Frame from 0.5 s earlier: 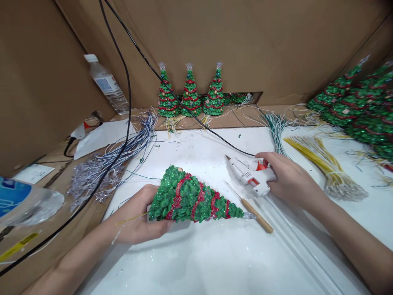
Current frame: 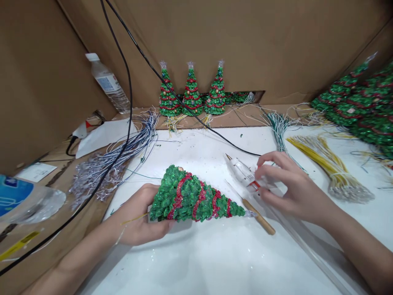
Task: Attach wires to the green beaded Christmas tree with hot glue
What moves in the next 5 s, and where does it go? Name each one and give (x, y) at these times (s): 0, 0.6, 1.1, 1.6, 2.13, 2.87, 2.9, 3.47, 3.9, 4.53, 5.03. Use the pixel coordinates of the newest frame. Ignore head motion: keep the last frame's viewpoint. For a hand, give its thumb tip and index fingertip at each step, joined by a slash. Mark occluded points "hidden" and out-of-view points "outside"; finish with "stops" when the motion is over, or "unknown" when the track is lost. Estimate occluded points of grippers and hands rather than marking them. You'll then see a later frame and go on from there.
wooden-handled needle tool: (254, 211) (254, 211) (252, 209) (256, 201) (267, 177) (267, 193) (267, 193) (267, 208) stops
right hand: (264, 188)/(257, 183) (263, 204)/(261, 211) (265, 218)/(265, 221) (266, 205)/(266, 209) (273, 183)/(270, 175) unknown

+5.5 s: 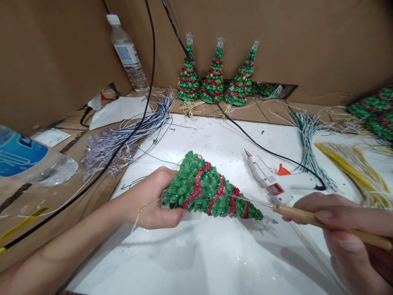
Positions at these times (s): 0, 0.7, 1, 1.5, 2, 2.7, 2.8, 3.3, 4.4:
right hand: (319, 237)/(321, 228) (318, 236)/(318, 229) (318, 229)/(318, 223) (321, 232)/(325, 223) (324, 235)/(320, 228) (317, 236)/(316, 228) (318, 235)/(318, 229) (319, 233)/(321, 227) (327, 228)/(321, 224)

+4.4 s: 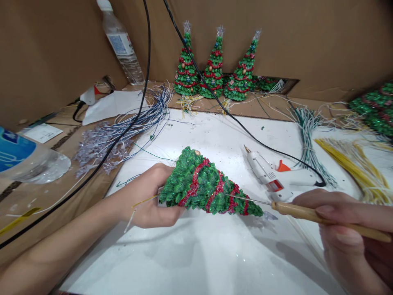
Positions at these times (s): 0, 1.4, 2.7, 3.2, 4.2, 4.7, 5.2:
wooden-handled needle tool: (303, 212) (282, 217) (270, 212) (269, 211) (273, 211) (273, 210) (267, 207)
right hand: (331, 226)/(325, 222) (279, 219)/(281, 219) (270, 217)/(266, 219) (266, 218)/(265, 219) (264, 216)/(266, 211) (264, 213)/(267, 213) (267, 211)/(265, 213)

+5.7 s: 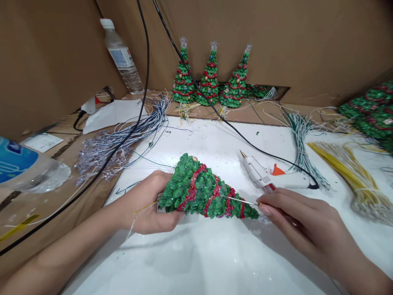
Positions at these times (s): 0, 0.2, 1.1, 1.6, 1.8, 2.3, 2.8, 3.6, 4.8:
right hand: (265, 211)/(259, 210) (263, 212)/(262, 207) (264, 210)/(260, 203) (263, 210)/(264, 210) (263, 210)/(268, 212) (266, 209)/(264, 215) (262, 209)/(261, 209) (265, 209)/(266, 216) (259, 212)/(260, 218)

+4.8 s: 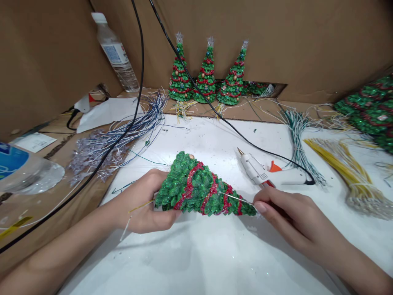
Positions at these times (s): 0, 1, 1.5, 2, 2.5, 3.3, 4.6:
green Christmas tree with red garland: (200, 190) (201, 190) (201, 190) (201, 189) (200, 190) (195, 190) (184, 186)
wooden-handled needle tool: (255, 205) (261, 206) (256, 204) (255, 201) (268, 205) (271, 207) (263, 211)
left hand: (178, 208)/(169, 209) (177, 209)/(168, 210) (176, 209)/(168, 209) (176, 209)/(170, 209) (177, 209)/(167, 210) (178, 205)/(176, 206) (185, 191)/(168, 203)
right hand: (256, 208)/(257, 215) (254, 211)/(254, 210) (260, 208)/(255, 209) (259, 202)/(260, 213) (258, 208)/(261, 208) (261, 208)/(266, 215) (264, 213)/(260, 222)

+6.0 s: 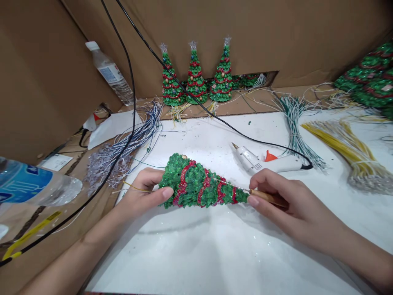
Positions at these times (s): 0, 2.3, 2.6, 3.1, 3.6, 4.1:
green Christmas tree with red garland: (199, 185) (194, 193) stops
wooden-handled needle tool: (259, 195) hidden hidden hidden (262, 181) (288, 164)

